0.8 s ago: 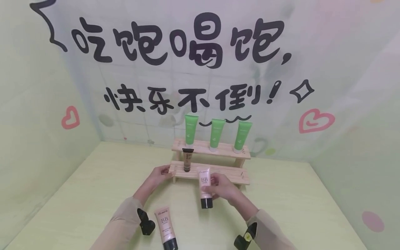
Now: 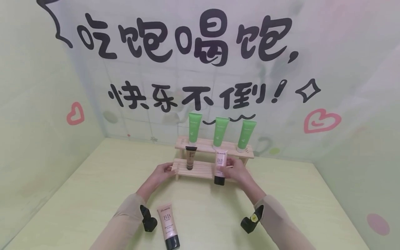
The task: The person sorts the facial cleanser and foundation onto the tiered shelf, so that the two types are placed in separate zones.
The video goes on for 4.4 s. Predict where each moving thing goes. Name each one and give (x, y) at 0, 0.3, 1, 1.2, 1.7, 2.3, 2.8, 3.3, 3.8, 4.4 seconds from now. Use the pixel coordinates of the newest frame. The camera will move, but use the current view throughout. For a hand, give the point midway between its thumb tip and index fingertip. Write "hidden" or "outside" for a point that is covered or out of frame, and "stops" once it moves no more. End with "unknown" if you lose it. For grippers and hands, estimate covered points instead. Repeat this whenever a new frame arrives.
pink BB cream tube with black cap: (168, 226) (168, 226) (168, 226) (168, 226) (168, 226) (168, 226) (168, 226) (167, 226) (179, 226) (214, 201)
right hand: (221, 164) (224, 159) (219, 163) (220, 164) (221, 173) (190, 198) (171, 219) (166, 227) (179, 223) (215, 198)

